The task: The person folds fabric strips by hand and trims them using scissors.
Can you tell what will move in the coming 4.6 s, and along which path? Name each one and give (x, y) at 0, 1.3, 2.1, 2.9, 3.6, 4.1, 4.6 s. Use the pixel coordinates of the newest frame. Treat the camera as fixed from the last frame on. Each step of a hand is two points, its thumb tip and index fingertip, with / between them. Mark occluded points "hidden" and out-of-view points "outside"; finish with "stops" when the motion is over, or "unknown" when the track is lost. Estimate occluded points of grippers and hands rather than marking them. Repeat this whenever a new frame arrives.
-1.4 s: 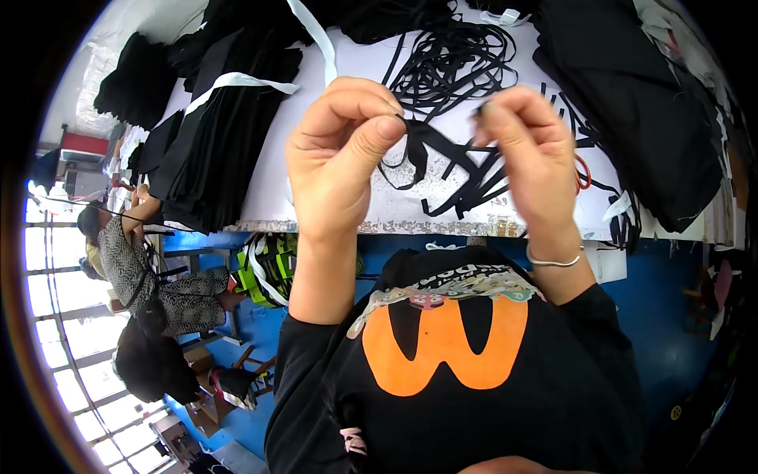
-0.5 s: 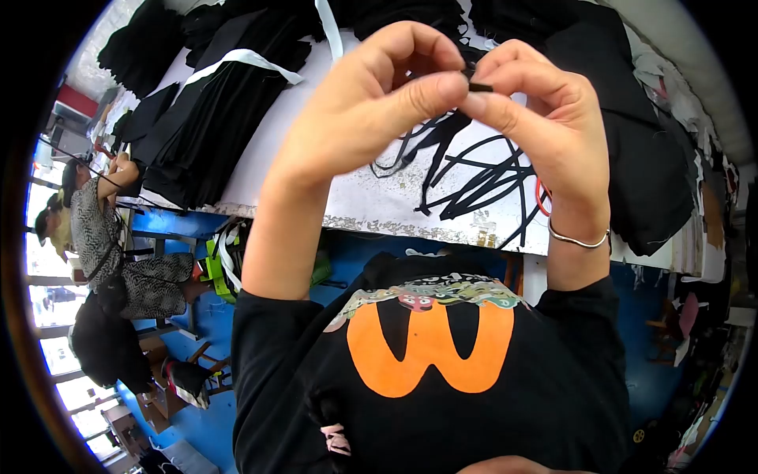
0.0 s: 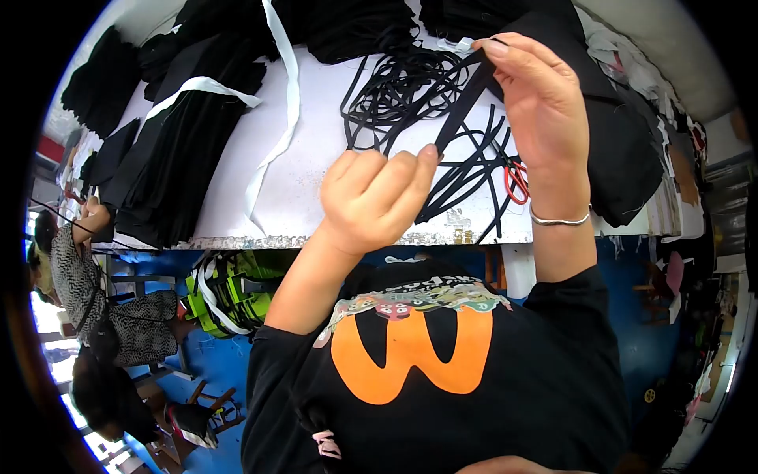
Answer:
black fabric strip: (459, 111) (434, 119) (487, 114) (485, 113) (485, 76) (510, 111) (464, 69)
left hand: (422, 164)/(431, 153) (446, 140)/(465, 153) (468, 157)/(471, 176) (463, 152)/(461, 175) (477, 90)/(498, 123) (451, 176)/(450, 194) (354, 183)/(349, 180)
right hand: (503, 49)/(492, 40) (444, 124)/(446, 126) (541, 38)/(540, 51) outside/(556, 7) (512, 17)/(507, 28) outside/(633, 1) unknown

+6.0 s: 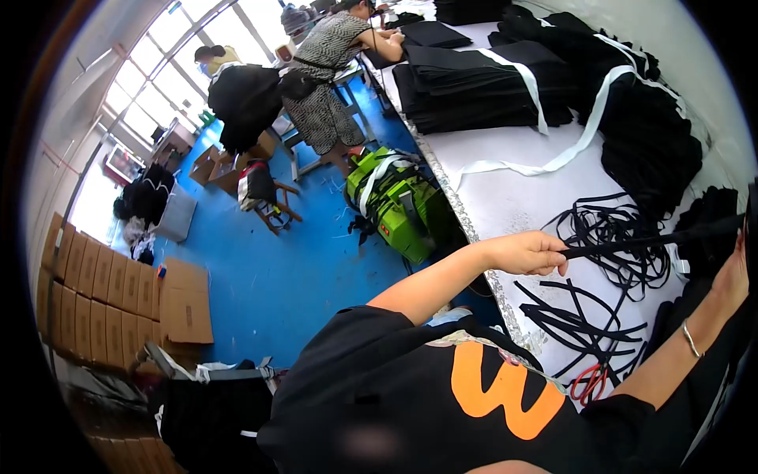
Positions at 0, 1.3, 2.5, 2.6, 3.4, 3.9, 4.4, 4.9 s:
black fabric strip: (651, 241) (634, 256) (628, 297) (638, 318) (645, 290) (638, 300) (618, 281) (633, 309)
left hand: (563, 263)/(560, 276) (572, 266)/(565, 279) (544, 255)/(546, 260) (545, 267)/(546, 272) (631, 311)/(646, 315) (584, 290)/(576, 303) (612, 276)/(628, 291) (585, 300)/(570, 306)
right hand: (749, 226)/(747, 213) (705, 237)/(705, 229) unknown

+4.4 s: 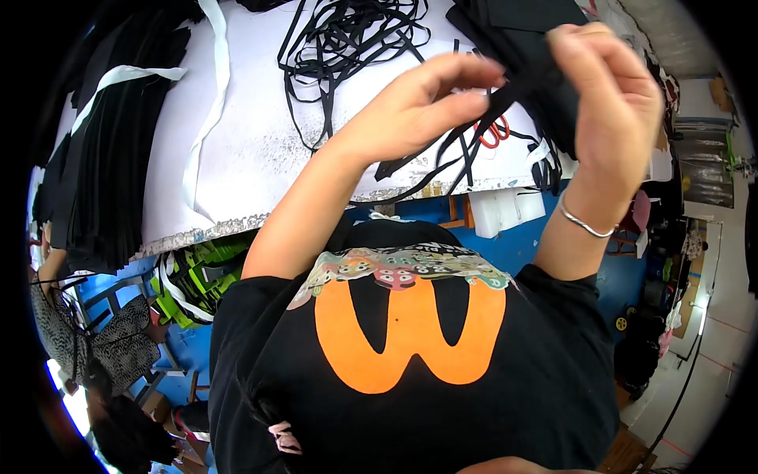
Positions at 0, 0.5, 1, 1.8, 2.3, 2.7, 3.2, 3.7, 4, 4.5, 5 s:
black fabric strip: (503, 98) (536, 96) (541, 116) (521, 126) (533, 147) (542, 159) (537, 147) (548, 174) (555, 199) (544, 159) (490, 105)
left hand: (486, 100)/(498, 79) (463, 139)/(457, 160) (410, 166)/(403, 183) (377, 155)/(383, 158) (373, 158)/(387, 153) (393, 176)/(400, 177) (383, 164)/(393, 170) (399, 187)/(404, 194) (404, 230)/(407, 236) (391, 190)/(394, 190) (502, 124)/(504, 124)
right hand: (569, 46)/(565, 40) (658, 68)/(658, 58) (701, 103)/(698, 101) (682, 142)/(675, 133) (724, 185)/(712, 160) (729, 179)/(719, 157) (723, 174)/(716, 157) (724, 180)/(717, 164) (726, 181)/(721, 166) (719, 168)/(712, 154) (507, 92)/(512, 93)

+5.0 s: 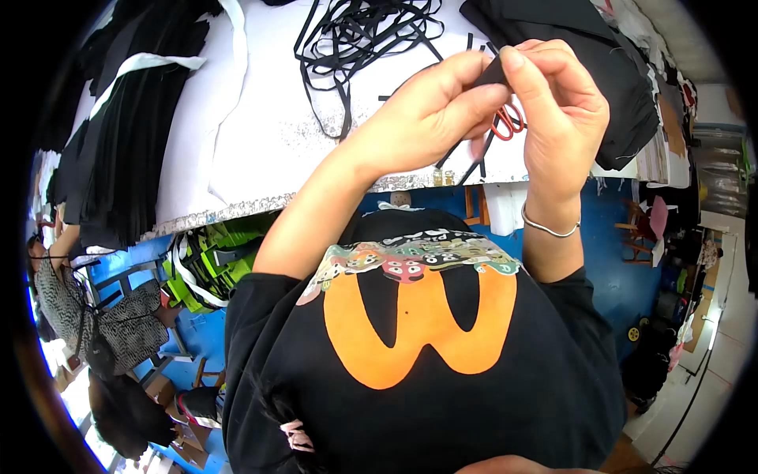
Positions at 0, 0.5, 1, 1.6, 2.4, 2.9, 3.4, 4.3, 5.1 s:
black fabric strip: (491, 76) (539, 86) (505, 75) (491, 86) (519, 97) (533, 107) (517, 89) (516, 82) (320, 6)
left hand: (504, 95)/(508, 97) (447, 142)/(439, 166) (379, 127)/(381, 149) (357, 116)/(362, 122) (376, 140)/(371, 135) (374, 139)/(373, 128) (364, 119)/(362, 110) (326, 132)/(324, 126) (300, 146)/(303, 137)
right hand: (507, 61)/(512, 63) (655, 57)/(655, 52) (652, 61)/(653, 64) (626, 82)/(625, 85) (670, 99)/(667, 97) (699, 119)/(695, 110) (682, 110)/(678, 106) (680, 99)/(676, 90) unknown

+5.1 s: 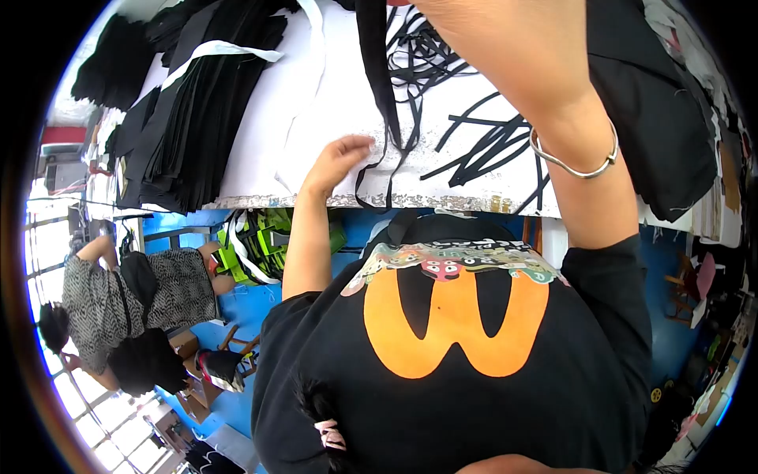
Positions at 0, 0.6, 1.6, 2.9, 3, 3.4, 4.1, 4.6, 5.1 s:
black fabric strip: (377, 65) (363, 69) (415, 73) (430, 90) (454, 66) (473, 90) (478, 151) (498, 154) (498, 160)
left hand: (368, 152)/(372, 144) (378, 115)/(380, 111) (409, 154)/(410, 150) (392, 182)/(400, 170) (382, 179)/(392, 172) (367, 174)/(375, 175) (367, 189)/(371, 189) (379, 169)/(380, 169) (391, 168)/(390, 167)

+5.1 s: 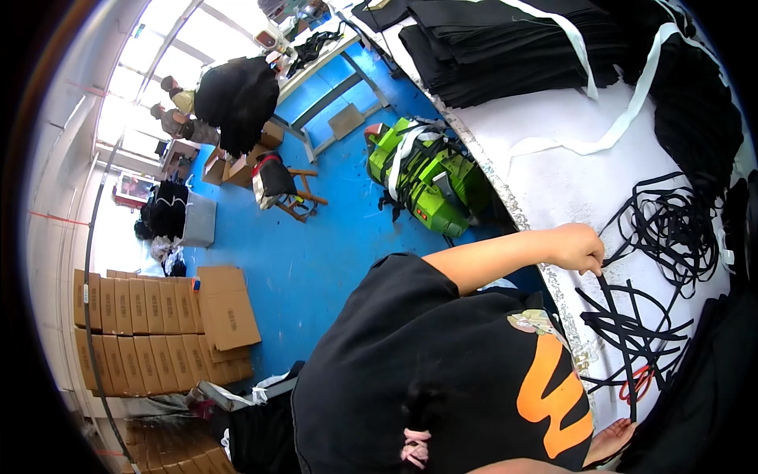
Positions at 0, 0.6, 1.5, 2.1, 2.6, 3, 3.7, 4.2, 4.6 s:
black fabric strip: (623, 344) (619, 319) (603, 311) (620, 329) (615, 342) (620, 342) (619, 337) (615, 338) (599, 348)
red-handled scissors: (640, 379) (640, 379) (636, 400) (595, 402) (587, 384) (587, 381) (582, 386) (583, 381) (586, 380)
left hand: (596, 274)/(593, 271) (586, 236)/(584, 239) (577, 245)/(573, 248) (619, 270)/(613, 272) (626, 288)/(619, 288) (628, 288)/(623, 289) (635, 285)/(627, 286) (627, 286)/(618, 286) (611, 304)/(595, 295)
right hand: (635, 426)/(632, 422) (631, 407)/(634, 402) (626, 413)/(625, 412) (609, 418)/(584, 416) (604, 400)/(580, 394) (603, 397)/(581, 390) (597, 401)/(572, 397) (598, 397)/(573, 392) (599, 398)/(576, 389)

